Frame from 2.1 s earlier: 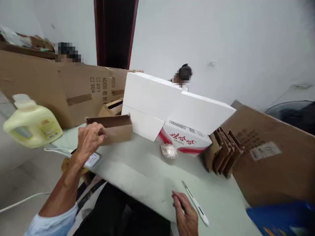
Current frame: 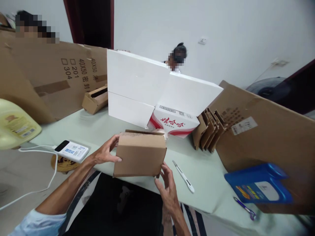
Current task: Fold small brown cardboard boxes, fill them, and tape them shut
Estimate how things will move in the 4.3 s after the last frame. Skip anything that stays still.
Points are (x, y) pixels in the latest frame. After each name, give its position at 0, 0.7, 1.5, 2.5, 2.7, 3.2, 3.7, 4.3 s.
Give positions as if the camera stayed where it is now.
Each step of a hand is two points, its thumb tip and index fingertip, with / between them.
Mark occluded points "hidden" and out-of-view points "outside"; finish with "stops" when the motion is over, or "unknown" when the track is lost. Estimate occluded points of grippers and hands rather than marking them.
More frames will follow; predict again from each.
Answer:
small brown cardboard box: (140, 155) (144, 171) (142, 175) (150, 178) stops
strip of clear tape: hidden (153, 169) (154, 171) (176, 135) (175, 134) (165, 137) (160, 137) hidden
left hand: (122, 161)/(125, 137) (113, 183)/(129, 162) (117, 186)/(126, 172) (116, 184)/(126, 181) (118, 183)/(126, 180) (119, 182)/(130, 177) (119, 186)/(127, 181) (119, 185)/(127, 181)
right hand: (157, 178)/(160, 166) (166, 186)/(170, 174) (158, 171)/(153, 170) (177, 129)/(175, 132) (175, 130)/(174, 132) (166, 136)/(164, 136) (159, 139)/(157, 139) (160, 137)/(158, 137)

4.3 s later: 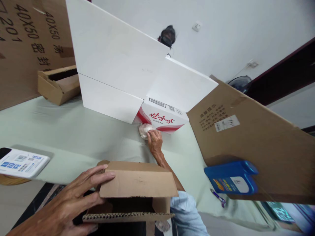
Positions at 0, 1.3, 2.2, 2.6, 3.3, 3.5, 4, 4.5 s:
small brown cardboard box: (133, 193) (132, 206) (123, 208) (123, 235) (123, 232) outside outside outside
left hand: (92, 210)/(103, 204) (92, 208)/(110, 175) (101, 197)/(112, 169) outside/(112, 173) outside/(104, 185) outside/(104, 186) (69, 235)/(88, 205) outside/(98, 181)
right hand: (148, 134)/(146, 133) (162, 141)/(161, 136) (135, 216)/(139, 183) (152, 232)/(165, 208) (152, 215)/(153, 204) (157, 213)/(159, 220) (160, 224)/(163, 226) (164, 204)/(165, 205)

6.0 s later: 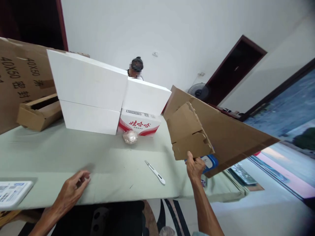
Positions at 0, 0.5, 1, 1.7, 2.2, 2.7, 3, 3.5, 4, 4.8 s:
small brown cardboard box: (188, 132) (167, 123) (165, 127) stops
small brown cardboard box: (39, 113) (39, 113) (39, 113) (39, 113) (45, 105) (30, 120) (47, 136) (116, 169) (113, 170) (107, 182)
left hand: (89, 178)/(89, 176) (92, 182)/(92, 182) (92, 181)/(92, 181) (77, 144)/(75, 141) (55, 111)/(48, 106) (21, 130)/(23, 128) (26, 154)/(31, 151) (63, 210)/(72, 214) (95, 160)/(94, 164) (74, 212)/(78, 172)
right hand: (189, 150)/(188, 160) (166, 133)/(168, 134) (165, 134)/(168, 132) (137, 166)/(138, 163) (135, 171)/(134, 169) (135, 170)/(135, 169) (135, 170)/(134, 169) (139, 161)/(136, 159) (131, 163)/(129, 159) (135, 186)/(141, 164)

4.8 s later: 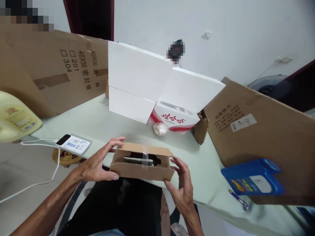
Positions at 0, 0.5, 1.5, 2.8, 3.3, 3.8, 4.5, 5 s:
small brown cardboard box: (142, 163) (143, 163) (140, 165) (142, 171) (142, 171) (143, 170) (143, 166) (143, 171)
strip of clear tape: (145, 159) (145, 159) (146, 152) (168, 124) (161, 130) hidden hidden hidden
left hand: (118, 175)/(123, 147) (120, 173)/(127, 151) (118, 176)/(135, 155) (113, 175)/(129, 160) (113, 175)/(129, 160) (113, 174)/(129, 160) (117, 177)/(129, 151) (124, 162)/(129, 164)
right hand: (165, 176)/(175, 159) (157, 157)/(154, 150) (152, 155)/(147, 157) (170, 123)/(168, 125) (161, 130)/(160, 130) (159, 132)/(159, 130) (159, 129)/(162, 125) (180, 157)/(177, 162)

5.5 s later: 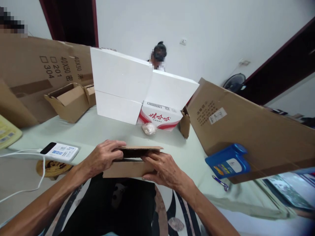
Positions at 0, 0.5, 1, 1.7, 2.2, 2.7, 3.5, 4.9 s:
small brown cardboard box: (133, 163) (138, 159) (135, 154) (137, 149) (150, 147) (176, 129) (190, 120) (190, 118)
left hand: (116, 151)/(121, 156) (114, 171)/(118, 155) (113, 166)/(108, 152) (120, 137)/(107, 122) (122, 133)/(116, 126) (123, 158)/(122, 156) (122, 162)/(123, 161) (90, 114)/(80, 107)
right hand: (141, 177)/(141, 160) (152, 175)/(159, 164) (153, 166)/(158, 156) (160, 159)/(159, 155) (172, 171)/(174, 182) unknown

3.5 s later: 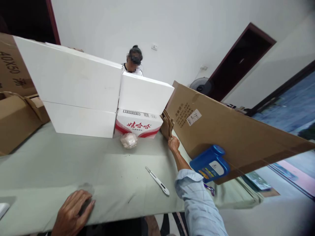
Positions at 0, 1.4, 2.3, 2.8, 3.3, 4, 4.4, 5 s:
small brown cardboard box: (17, 123) (17, 123) (5, 120) (35, 145) (97, 175) (99, 179) (107, 192) (101, 222)
left hand: (91, 200)/(92, 198) (26, 140)/(4, 131) (3, 133)/outside (20, 174)/(28, 174) (55, 221)/(53, 231) (71, 188)/(77, 159) (63, 234)/(66, 203) outside/(72, 220)
right hand: (167, 136)/(169, 136) (135, 188)/(134, 183) (137, 187)/(135, 184) (137, 187)/(135, 183) (139, 175)/(137, 171) (121, 191)/(129, 170) (123, 208)/(134, 189) (146, 202)/(140, 181)

